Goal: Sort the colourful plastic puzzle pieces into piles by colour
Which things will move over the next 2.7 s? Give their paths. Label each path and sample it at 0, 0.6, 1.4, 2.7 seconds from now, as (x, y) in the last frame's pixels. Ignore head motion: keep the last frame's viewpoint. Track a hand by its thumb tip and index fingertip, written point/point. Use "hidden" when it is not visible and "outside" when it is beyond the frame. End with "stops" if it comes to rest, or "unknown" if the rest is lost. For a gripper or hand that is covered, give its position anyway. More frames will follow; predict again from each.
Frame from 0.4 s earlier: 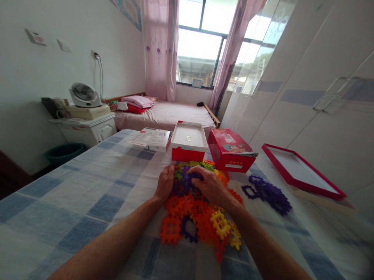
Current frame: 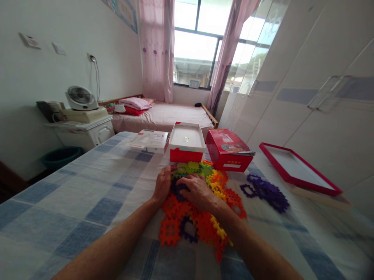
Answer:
bunch of purple puzzle pieces: (182, 189) (253, 173) (254, 178) (254, 178)
left hand: (170, 165)/(178, 169) (171, 166)/(177, 169) (180, 170)/(184, 171) (182, 174)/(187, 178)
right hand: (183, 192)/(177, 186) (252, 173)/(249, 167) (189, 229)/(187, 228) (230, 206)/(234, 196)

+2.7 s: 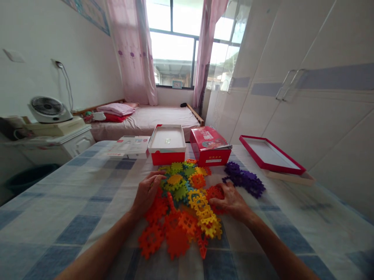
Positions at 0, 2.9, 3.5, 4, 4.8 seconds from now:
orange square frame pieces: (216, 197) (292, 206) stops
right hand: (212, 199)/(216, 189) (248, 174)/(255, 169) (233, 175)/(245, 166) (209, 174)/(205, 169) (199, 173)/(197, 167)

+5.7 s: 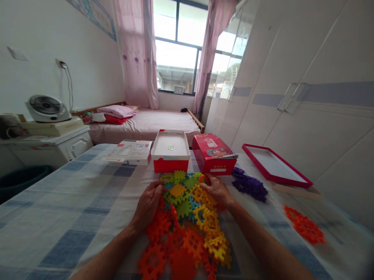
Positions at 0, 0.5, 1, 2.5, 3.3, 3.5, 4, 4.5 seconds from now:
orange puzzle piece: (204, 180) (222, 203) (239, 201) hidden hidden hidden hidden hidden
bunch of orange puzzle pieces: (185, 251) (185, 251) (185, 251) (186, 250) (180, 279) outside (290, 219) (286, 231)
right hand: (204, 183)/(203, 176) (225, 197)/(223, 198) (243, 204)/(237, 199) (202, 234)/(201, 234) (185, 279)/outside outside (290, 216)/(283, 202) outside/(203, 258)

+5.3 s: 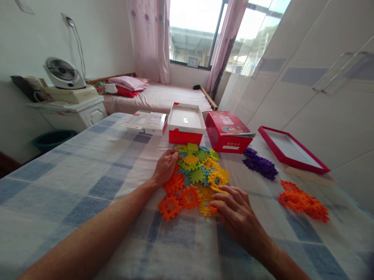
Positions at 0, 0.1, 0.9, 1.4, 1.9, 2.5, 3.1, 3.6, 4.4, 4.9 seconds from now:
orange triangle piece: (214, 208) (219, 200) (191, 204) hidden hidden hidden (280, 213) stops
bunch of orange frame pieces: (178, 203) (178, 203) (175, 206) (169, 210) (165, 212) (286, 193) (285, 192) (285, 192) (285, 192) hidden
bunch of orange puzzle pieces: (174, 182) (174, 182) (174, 182) (174, 182) (174, 182) (174, 182) (174, 182) (173, 184) (173, 167) (306, 189)
left hand: (177, 153)/(182, 160) (177, 153)/(182, 160) (175, 151)/(182, 158) (172, 149)/(180, 156) (172, 149)/(179, 156) (173, 150)/(177, 157) (162, 146)/(171, 150) (159, 145)/(169, 148) (152, 146)/(163, 148) (155, 146)/(165, 149)
right hand: (217, 209)/(212, 205) (216, 205)/(212, 203) (188, 212)/(181, 191) (170, 224)/(173, 204) (167, 228)/(169, 210) (279, 193)/(280, 187) (194, 183)/(192, 179) (179, 186)/(180, 182) (178, 174)/(175, 166) (303, 189)/(303, 178)

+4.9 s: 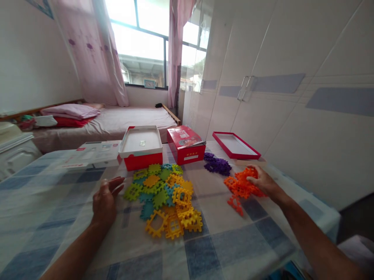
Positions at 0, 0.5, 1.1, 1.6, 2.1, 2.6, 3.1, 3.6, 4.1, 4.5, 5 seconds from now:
orange triangle piece: (236, 204) (235, 206) (244, 204) (251, 202) stops
bunch of yellow puzzle pieces: (183, 194) (183, 194) (183, 194) (183, 194) (190, 189) (190, 183) (177, 180) (186, 192) (216, 181) (223, 190) (222, 192)
left hand: (106, 181)/(120, 181) (106, 181)/(121, 182) (107, 181)/(121, 181) (119, 180)/(131, 180) (136, 185)/(145, 185) (166, 215)/(174, 201) (159, 209)/(166, 207) (156, 205)/(165, 207) (155, 204)/(163, 207) (151, 201)/(159, 207) (160, 208)/(168, 204)
right hand: (247, 176)/(245, 167) (226, 187)/(225, 177) (241, 185)/(236, 180) (206, 184)/(204, 179) (189, 189)/(190, 191) (189, 181)/(187, 181) (178, 181)/(179, 172) (188, 193)/(190, 190) (213, 183)/(214, 174) (219, 185)/(217, 175) (197, 227)/(197, 218)

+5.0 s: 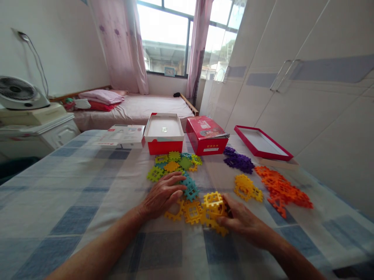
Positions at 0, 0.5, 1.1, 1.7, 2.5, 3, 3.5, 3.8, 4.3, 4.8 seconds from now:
bunch of yellow frame pieces: (215, 210) (241, 184) (235, 181) (235, 181) (235, 181) (235, 181) (235, 181) (235, 181) hidden hidden
yellow square puzzle pieces: (193, 212) (193, 212) (193, 210) (198, 198) (205, 195) (212, 177) (174, 215) (185, 217) (235, 182) hidden
yellow square frame piece: (174, 209) (174, 209) (174, 209) (174, 209) (174, 209) (174, 209) (171, 224) (184, 222) (237, 190) hidden
light blue square piece: (190, 187) (190, 187) (190, 187) (179, 180) (194, 187) (185, 188) stops
left hand: (181, 193)/(189, 191) (170, 178)/(178, 181) (165, 172)/(174, 173) (173, 182)/(174, 175) (161, 168)/(164, 167) (162, 168)/(165, 169) (162, 168)/(165, 169) (162, 168)/(166, 169) (162, 168)/(165, 167) (164, 169)/(169, 169)
right hand: (217, 218)/(217, 210) (243, 191)/(243, 185) (192, 225)/(193, 196) (203, 207)/(198, 190) (208, 198)/(208, 201) (216, 176)/(217, 179) (179, 219)/(177, 217) (197, 217)/(191, 205) (233, 180)/(229, 173) (188, 172)/(185, 163)

